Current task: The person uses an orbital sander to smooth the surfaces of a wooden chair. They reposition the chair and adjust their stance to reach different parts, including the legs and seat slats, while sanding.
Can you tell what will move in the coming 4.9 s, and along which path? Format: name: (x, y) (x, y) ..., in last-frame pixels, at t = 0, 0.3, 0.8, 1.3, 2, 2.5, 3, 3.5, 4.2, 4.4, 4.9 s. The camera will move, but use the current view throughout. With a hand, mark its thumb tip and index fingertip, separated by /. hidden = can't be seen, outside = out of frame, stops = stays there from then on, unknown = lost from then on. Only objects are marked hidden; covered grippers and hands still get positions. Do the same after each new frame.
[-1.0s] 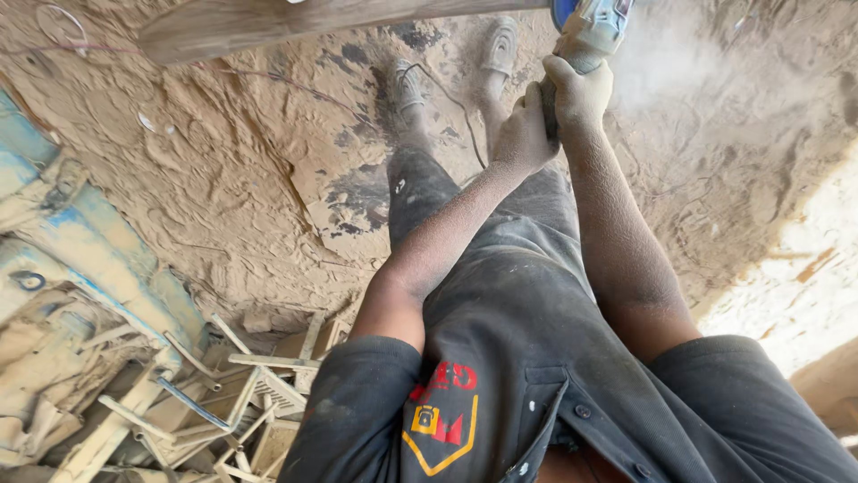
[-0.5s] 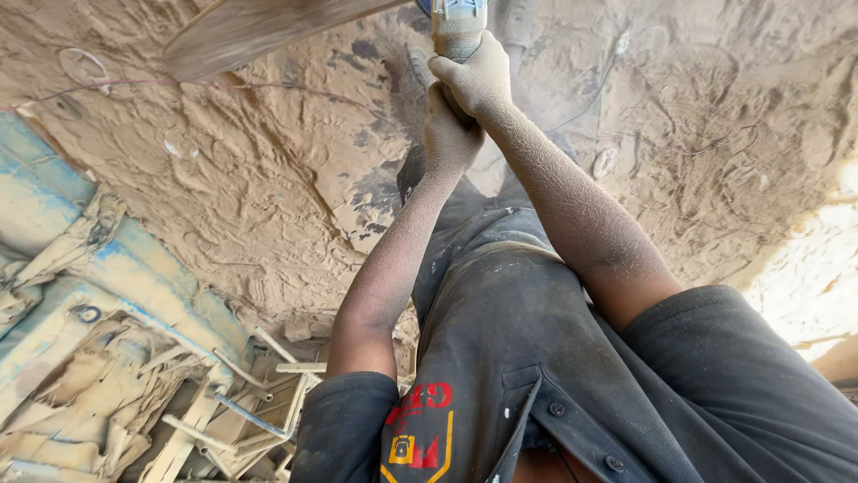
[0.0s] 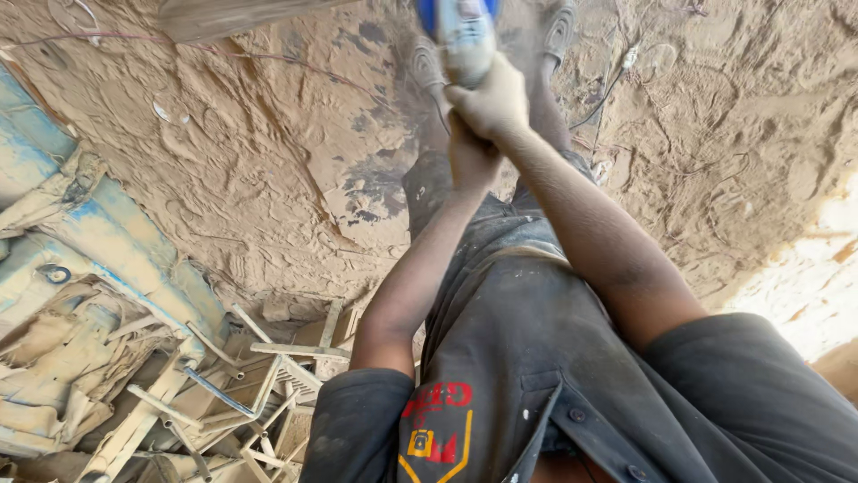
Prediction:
electric sander with blue disc: (466, 48) (629, 33) (471, 28) outside outside outside outside (563, 15) (418, 43) (517, 44) (719, 6)
left hand: (512, 121)/(469, 98) (615, 119)/(596, 92) (558, 94)/(527, 75) (661, 73)/(623, 40) (639, 58)/(612, 13) (577, 73)/(542, 40) (617, 80)/(595, 45) (555, 101)/(526, 58) (480, 113)/(435, 90) (547, 122)/(513, 98) (692, 92)/(656, 51)
right hand: (456, 94)/(475, 72) (599, 64)/(612, 54) (478, 75)/(498, 38) (640, 8)/(653, 1) outside (549, 12)/outside (626, 13)/(634, 7) (539, 35)/(555, 26) (417, 87)/(438, 58) (497, 85)/(516, 62) outside

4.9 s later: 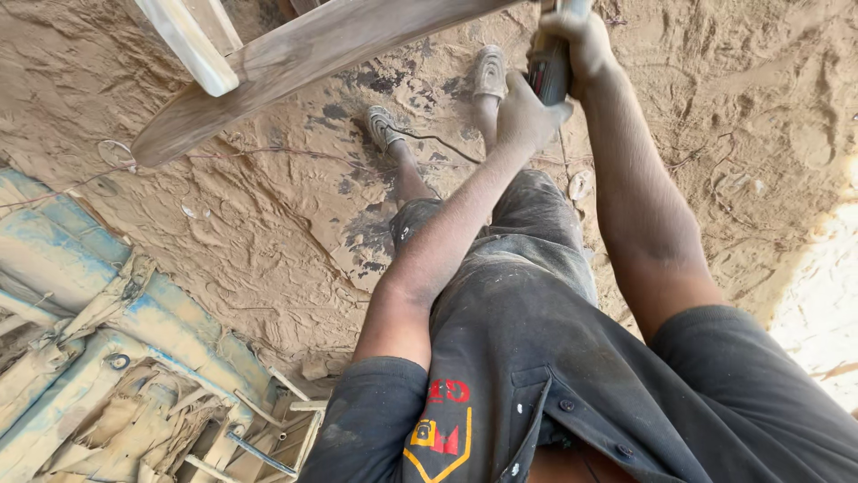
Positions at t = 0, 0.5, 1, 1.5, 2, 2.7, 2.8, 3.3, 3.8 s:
electric sander with blue disc: (558, 34) (546, 73) (585, 55) (465, 63) outside outside outside outside outside
black power cord: (442, 142) (442, 142) (477, 193) (465, 218) (485, 200) hidden hidden hidden outside
left hand: (567, 106)/(527, 80) (552, 160)/(511, 124) (437, 227)/(427, 215) (417, 270)/(408, 271) (495, 289)/(490, 290) (714, 61)/(710, 73) (722, 51)/(717, 64) outside outside
right hand: (547, 26)/(541, 25) (534, 81)/(527, 84) (564, 80)/(558, 62) (469, 95)/(461, 79) outside outside outside outside outside

